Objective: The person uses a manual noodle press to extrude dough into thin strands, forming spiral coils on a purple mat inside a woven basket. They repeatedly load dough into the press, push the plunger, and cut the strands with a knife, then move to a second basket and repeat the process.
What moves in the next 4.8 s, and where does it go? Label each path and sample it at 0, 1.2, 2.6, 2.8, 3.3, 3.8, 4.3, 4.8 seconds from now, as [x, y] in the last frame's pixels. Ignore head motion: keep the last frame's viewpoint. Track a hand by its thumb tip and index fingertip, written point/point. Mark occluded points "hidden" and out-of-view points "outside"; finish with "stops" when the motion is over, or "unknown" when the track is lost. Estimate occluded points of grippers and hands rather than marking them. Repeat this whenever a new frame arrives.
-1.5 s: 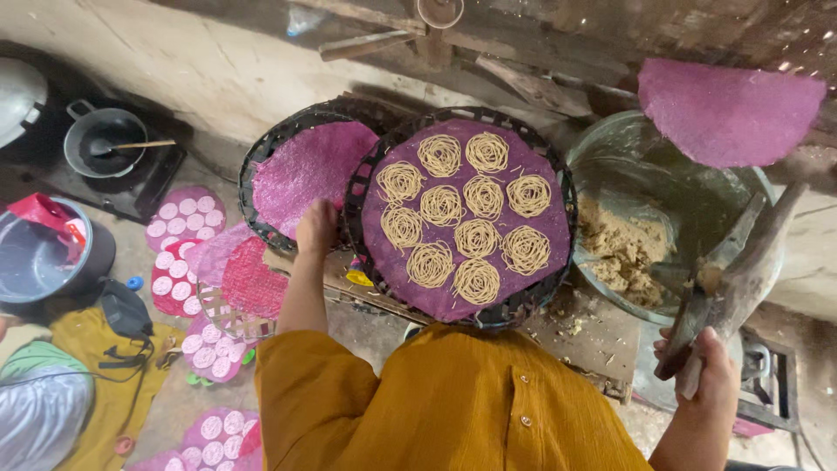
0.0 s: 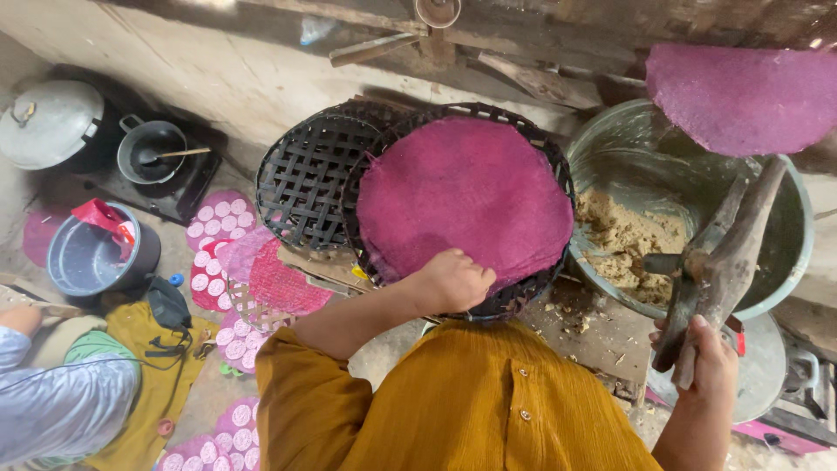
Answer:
dark press handle with metal barrel: [691, 277] [706, 304] [693, 265] [600, 246] [498, 236] [487, 228] [467, 228] [498, 239]
wooden press handle with white plunger: [732, 268] [756, 282] [740, 268] [646, 229] [521, 216] [511, 207] [494, 219] [530, 237]
left hand: [481, 292]/[476, 284] [377, 47]/[345, 3] [508, 114]/[487, 76] [495, 52]/[578, 57] [395, 98]/[452, 75] [409, 93]/[425, 55] [362, 100]/[397, 65] [427, 124]/[464, 105]
right hand: [702, 323]/[679, 320] [719, 341]/[696, 339] [701, 355]/[680, 341] [660, 339]/[626, 322] [573, 257]/[557, 286] [574, 267]/[576, 286] [554, 276]/[552, 268] [582, 291]/[580, 291]

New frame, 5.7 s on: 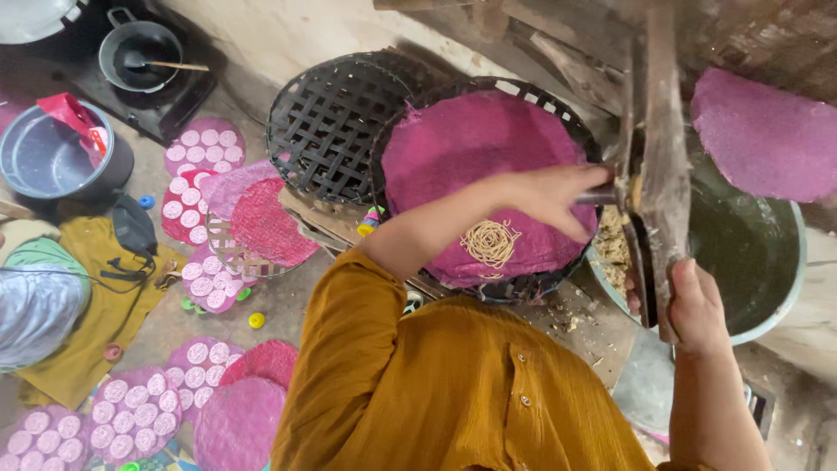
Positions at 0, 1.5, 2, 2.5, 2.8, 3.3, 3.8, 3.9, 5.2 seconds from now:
dark press handle with metal barrel: [628, 196] [686, 183] [658, 167] [602, 157] [598, 161] [588, 160] [595, 164] [595, 164] [576, 147]
wooden press handle with white plunger: [664, 183] [749, 242] [769, 222] [709, 204] [699, 206] [683, 200] [684, 204] [686, 204] [656, 242]
long wooden dough spatula: [694, 318] [694, 318] [694, 318] [699, 319] [664, 298] [639, 294] [676, 282] [668, 282] [692, 284]
left hand: [584, 244]/[617, 186] [707, 224]/[720, 204] [694, 187]/[717, 157] [642, 187]/[650, 159] [632, 191]/[645, 154] [618, 185]/[631, 155] [622, 174]/[634, 154] [625, 184]/[638, 159] [611, 188]/[625, 164]
right hand: [689, 259]/[643, 262] [789, 289]/[738, 261] [631, 281]/[656, 264] [682, 316]/[679, 318] [646, 288]/[651, 296] [616, 259]/[612, 269] [651, 282]/[663, 289] [642, 276]/[652, 285] [654, 282]/[645, 270]

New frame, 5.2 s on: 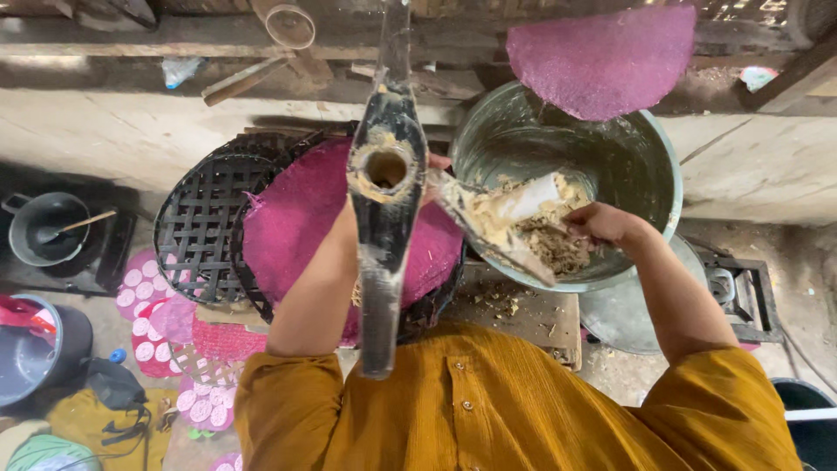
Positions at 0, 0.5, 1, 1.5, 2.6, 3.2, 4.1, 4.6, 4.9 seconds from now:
dark press handle with metal barrel: [387, 170] [418, 195] [415, 199] [406, 206] [514, 187] [507, 190] [498, 182] [518, 190] [514, 188]
wooden press handle with white plunger: [500, 220] [484, 237] [483, 237] [471, 242] [533, 231] [518, 232] [523, 235] [525, 238] [518, 241]
long wooden dough spatula: [582, 225] [597, 222] [560, 219] [543, 226] [622, 190] [685, 144] [692, 150] [671, 165] [638, 164]
left hand: [439, 189]/[437, 164] [433, 223]/[429, 178] [430, 227]/[426, 183] [422, 237]/[422, 188] [515, 186]/[516, 160] [503, 176]/[500, 157] [504, 169]/[508, 142] [515, 185]/[511, 171] [511, 188]/[507, 171]
right hand: [561, 232]/[552, 223] [567, 213]/[593, 223] [538, 230]/[553, 221] [521, 241]/[526, 237] [620, 204]/[619, 173] [638, 161]/[640, 143] [661, 161]/[683, 140] [642, 165]/[657, 150] [564, 174]/[561, 164]

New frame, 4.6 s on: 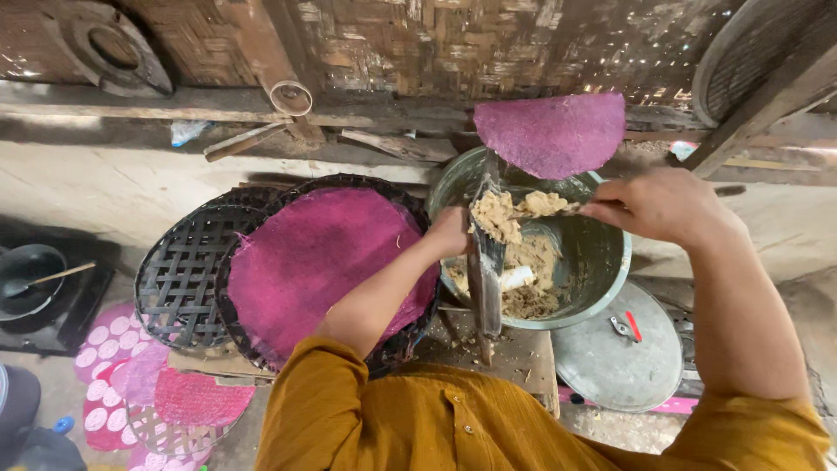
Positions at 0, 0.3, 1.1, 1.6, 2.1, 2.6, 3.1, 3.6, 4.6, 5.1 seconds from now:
dark press handle with metal barrel: [489, 239] [485, 238] [491, 241] [461, 212] [491, 238] [461, 214] [479, 214] [492, 229] [406, 191] [380, 250]
wooden press handle with white plunger: [497, 284] [491, 287] [485, 292] [494, 273] [490, 281] [488, 263] [494, 264] [495, 277] [493, 289] [446, 251]
long wooden dough spatula: [602, 205] [570, 200] [571, 205] [572, 215] [604, 179] [579, 201] [577, 250] [560, 252] [554, 318] hidden
left hand: [485, 235]/[482, 223] [483, 237]/[478, 223] [485, 234]/[479, 223] [473, 200]/[474, 185] [482, 228]/[477, 218] [467, 206]/[462, 189] [487, 209]/[481, 194] [490, 221]/[481, 204] [450, 219]/[459, 177] [392, 270]/[391, 244]
right hand: [587, 212]/[600, 201] [524, 220]/[520, 211] [533, 224]/[533, 217] [569, 220]/[581, 206] [556, 193]/[557, 191] [585, 215]/[597, 207] [575, 252]/[580, 247] [560, 255]/[571, 245] [536, 289]/[470, 274] [437, 294]/[461, 207]

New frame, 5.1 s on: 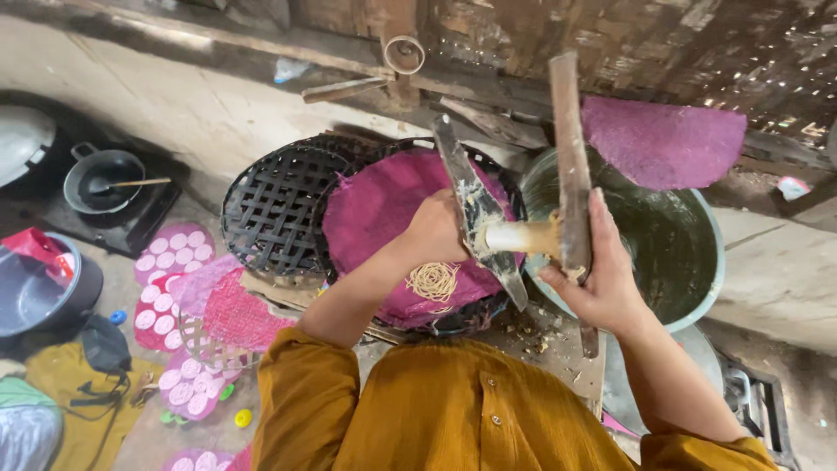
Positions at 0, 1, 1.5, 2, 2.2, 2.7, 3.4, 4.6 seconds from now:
dark press handle with metal barrel: [480, 220] [417, 269] [416, 253] [421, 251] [401, 237] [386, 241] [407, 241] [377, 213]
wooden press handle with white plunger: [565, 233] [486, 222] [458, 207] [458, 220] [438, 211] [428, 220] [437, 219] [399, 187]
left hand: [487, 242]/[493, 217] [278, 183]/[366, 64] [354, 189]/[362, 96] [315, 168]/[344, 135] [268, 148]/[302, 122] [247, 157]/[275, 141] [293, 157]/[320, 149] [224, 127]/[266, 85]
right hand: [542, 273]/[596, 192] [573, 281]/[481, 281] [526, 247]/[467, 261] [531, 256]/[504, 262] [526, 261]/[502, 248] [522, 280]/[501, 279] [515, 265]/[496, 260] [462, 223]/[456, 217]

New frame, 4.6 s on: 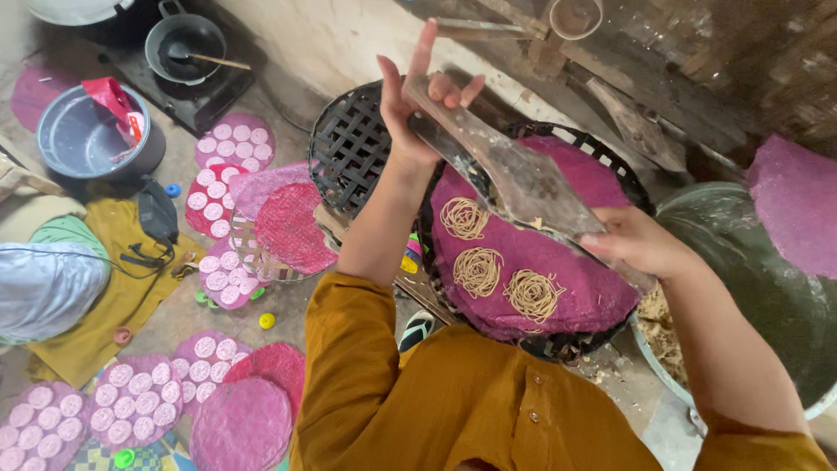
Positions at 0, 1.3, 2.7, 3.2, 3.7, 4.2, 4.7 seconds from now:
dark press handle with metal barrel: [497, 203] [543, 228] [581, 233] [585, 247] [589, 245] [561, 256] [625, 266]
wooden press handle with white plunger: [534, 183] [575, 218] [620, 235] [618, 246] [623, 244] [594, 260] [663, 263]
left hand: [371, 58]/[431, 20] [460, 77]/[513, 58] [518, 65]/[577, 51] [530, 90]/[585, 82] [516, 84]/[581, 70] [500, 110]/[560, 102] [582, 87]/[661, 93]
right hand: [584, 242]/[570, 227] [625, 267]/[613, 280] [667, 295]/[632, 288] [655, 292]/[638, 307] [658, 294]/[649, 287] [628, 307]/[622, 297] [699, 335]/[669, 317]

